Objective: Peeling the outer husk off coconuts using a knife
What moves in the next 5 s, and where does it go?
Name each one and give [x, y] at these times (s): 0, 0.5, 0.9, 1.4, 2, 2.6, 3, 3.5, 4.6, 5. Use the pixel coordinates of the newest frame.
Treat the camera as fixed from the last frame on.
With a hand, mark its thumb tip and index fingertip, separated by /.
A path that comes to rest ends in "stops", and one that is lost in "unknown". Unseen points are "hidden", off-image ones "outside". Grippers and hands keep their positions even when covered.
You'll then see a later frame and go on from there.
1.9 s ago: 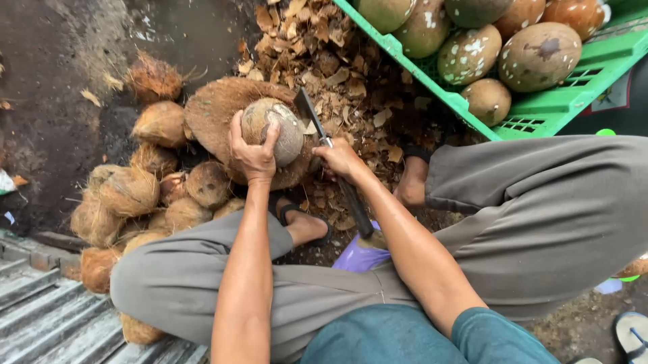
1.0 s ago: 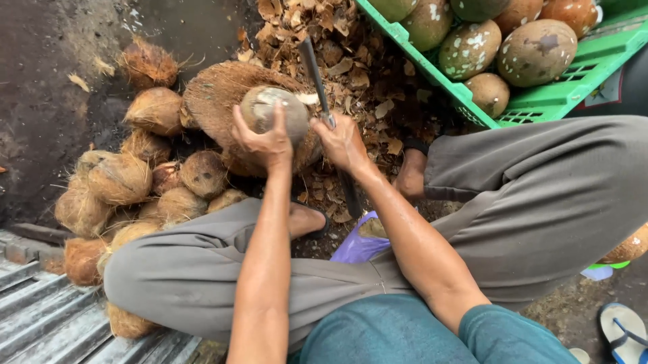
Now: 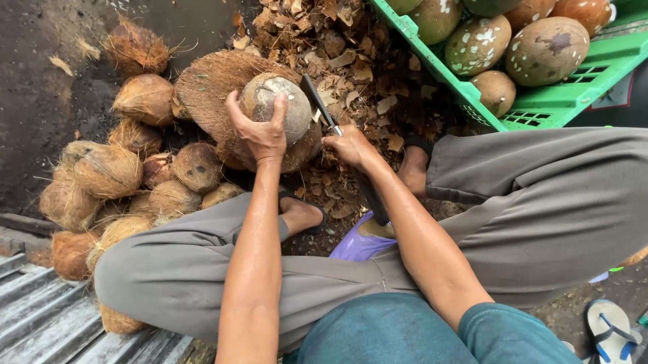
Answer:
round grey-brown coconut: [276, 108] [285, 100] [287, 98] [290, 104] [292, 106] [293, 106] [292, 104] [288, 103] [285, 99] [290, 101]
long-handled chopping knife: [341, 142] [352, 116] [349, 110] [343, 112] [341, 113] [339, 125] [338, 124] [358, 100] [338, 144] [355, 128]
left hand: [282, 90]/[237, 83] [288, 83]/[253, 71] [298, 83]/[274, 63] [285, 83]/[274, 71] [285, 87]/[276, 74] [278, 87]/[272, 75] [276, 86]/[269, 73] [289, 84]/[266, 71] [286, 81]/[261, 68] [310, 86]/[282, 70]
right hand: [327, 137]/[331, 144] [338, 112]/[346, 124] [333, 104]/[342, 122] [325, 111]/[334, 130] [321, 109]/[336, 130] [321, 126]/[331, 138] [318, 126]/[330, 139] [339, 97]/[347, 120] [323, 136]/[325, 146] [340, 119]/[341, 129]

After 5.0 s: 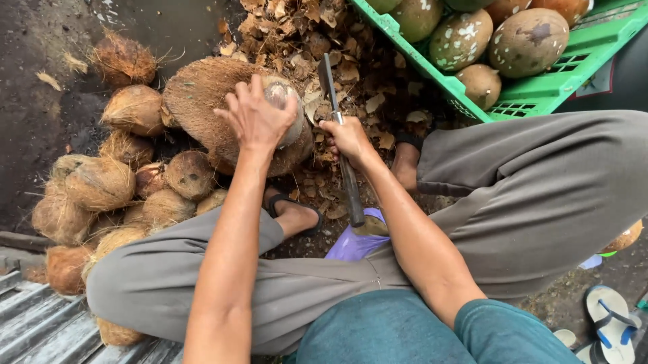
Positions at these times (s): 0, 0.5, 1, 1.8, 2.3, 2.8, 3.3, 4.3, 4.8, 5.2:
round grey-brown coconut: [274, 109] [255, 117] [273, 114] [268, 113] [247, 116] [270, 115] stops
long-handled chopping knife: [340, 133] [332, 131] [337, 118] [324, 150] [327, 147] [332, 122] [341, 115] [328, 150] [325, 158] [329, 153]
left hand: [293, 93]/[264, 80] [264, 101]/[222, 89] [273, 97]/[246, 88] [272, 98]/[233, 85] [266, 107]/[217, 78] [282, 100]/[239, 91] [282, 100]/[241, 91] [276, 101]/[238, 98] [281, 98]/[240, 93] [275, 100]/[240, 97]
right hand: [325, 125]/[327, 135] [317, 124]/[319, 135] [321, 114]/[324, 135] [305, 147]/[321, 156] [310, 139]/[317, 150] [317, 118]/[322, 137] [325, 112]/[328, 127] [310, 139]/[319, 150] [308, 147]/[315, 158] [312, 142]/[319, 153]

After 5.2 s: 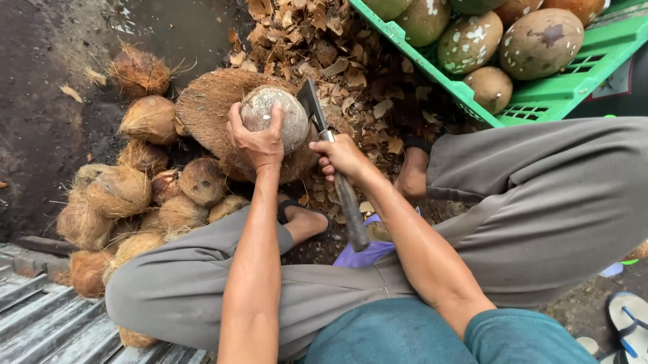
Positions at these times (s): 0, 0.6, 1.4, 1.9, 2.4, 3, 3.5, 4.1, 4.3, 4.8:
long-handled chopping knife: [332, 155] [330, 167] [341, 139] [339, 136] [339, 129] [342, 147] [333, 154] [334, 153] [337, 137] [336, 126]
left hand: [277, 102]/[242, 100] [281, 102]/[241, 99] [288, 106]/[261, 91] [276, 95]/[259, 95] [281, 92]/[264, 95] [286, 97]/[256, 98] [273, 96]/[244, 105] [281, 94]/[249, 77] [268, 93]/[243, 90] [270, 100]/[242, 98]
right hand: [315, 143]/[322, 154] [312, 158]/[318, 169] [326, 131]/[329, 138] [322, 131]/[329, 147] [317, 127]/[329, 143] [322, 143]/[327, 150] [315, 143]/[323, 156] [316, 148]/[323, 160] [320, 130]/[328, 144] [320, 124]/[327, 142]

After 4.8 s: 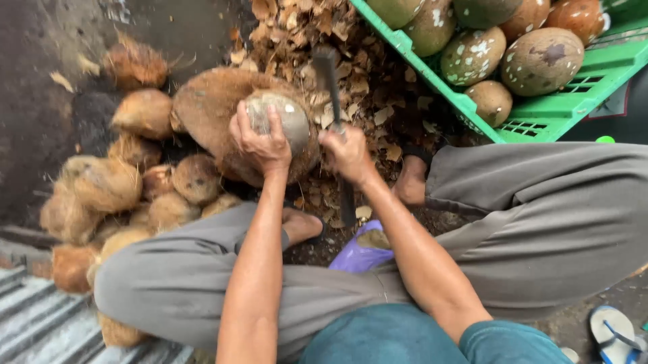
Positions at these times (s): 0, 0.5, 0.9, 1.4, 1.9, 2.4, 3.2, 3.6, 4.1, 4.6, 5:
long-handled chopping knife: [338, 132] [342, 120] [336, 144] [344, 136] [346, 123] [338, 144] [352, 126] [340, 153] [328, 144] [329, 127] [323, 135]
left hand: [273, 104]/[244, 100] [270, 101]/[243, 97] [276, 110]/[245, 102] [280, 102]/[258, 89] [280, 106]/[265, 88] [275, 105]/[257, 86] [291, 113]/[265, 91] [296, 112]/[260, 84] [283, 97]/[256, 86] [275, 88]/[256, 82] [278, 97]/[260, 90]
right hand: [322, 131]/[328, 149] [322, 120]/[328, 143] [314, 146]/[328, 158] [326, 132]/[337, 150] [327, 127]/[339, 143] [324, 141]/[335, 158] [332, 124]/[340, 145] [320, 146]/[333, 158] [313, 141]/[322, 153] [312, 132]/[319, 147] [307, 137]/[317, 150]

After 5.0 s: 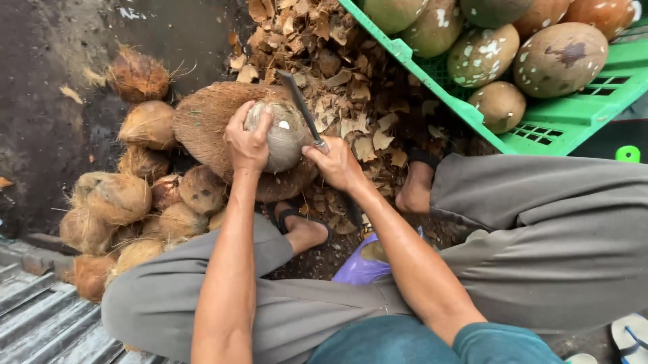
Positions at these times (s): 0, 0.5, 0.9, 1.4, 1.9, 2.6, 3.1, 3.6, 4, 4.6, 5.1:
round grey-brown coconut: [274, 135] [281, 138] [279, 134] [278, 137] [282, 131] [281, 140] [269, 151] [280, 141] [278, 141] [276, 144] [277, 148]
long-handled chopping knife: [323, 148] [340, 137] [335, 139] [330, 131] [329, 135] [335, 149] [343, 142] [337, 154] [335, 167] [336, 168] [334, 163]
left hand: [276, 111]/[259, 103] [275, 117]/[258, 109] [274, 112]/[259, 102] [274, 111]/[259, 104] [280, 105]/[263, 98] [306, 126]/[278, 102] [268, 142]/[245, 116] [271, 115]/[251, 113] [268, 121]/[249, 115] [268, 124]/[256, 117] [276, 131]/[251, 113]
right hand: [307, 150]/[317, 162] [324, 144]/[332, 154] [317, 146]/[324, 152] [304, 134]/[318, 153] [313, 146]/[311, 152] [321, 145]/[328, 156] [330, 138]/[334, 150] [321, 151]/[330, 170] [319, 162]/[326, 172] [318, 162]/[327, 175] [320, 161]/[323, 170]

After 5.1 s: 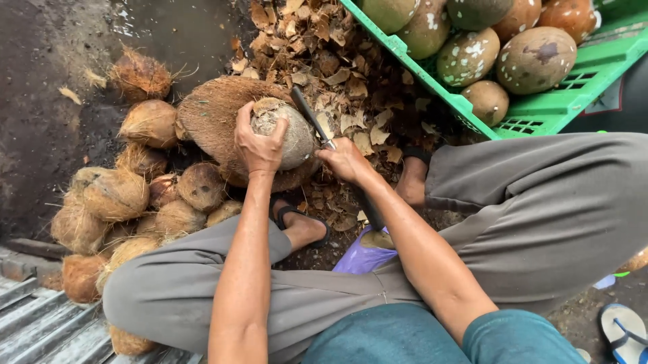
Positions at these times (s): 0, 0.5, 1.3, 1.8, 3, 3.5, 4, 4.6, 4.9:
round grey-brown coconut: [280, 133] [285, 150] [276, 172] [286, 164] outside outside stops
long-handled chopping knife: [334, 154] [346, 146] [366, 148] stops
large pale coconut shell piece: hidden [306, 99] [306, 99] [306, 99] [306, 99] [306, 99] [306, 99] [323, 91] [336, 31]
left hand: [280, 116]/[256, 100] [303, 149]/[256, 118] [239, 166]/[243, 146] [262, 148]/[265, 151] [247, 130]/[225, 96] [259, 146]/[237, 107] [241, 157]/[222, 117] [235, 164]/[219, 125] [235, 165]/[216, 125]
right hand: [321, 151]/[323, 160] [331, 136]/[338, 144] [274, 190]/[275, 139] [283, 193]/[289, 131] outside outside [358, 105]/[357, 97] [350, 97]/[355, 98] [377, 44]/[376, 47]

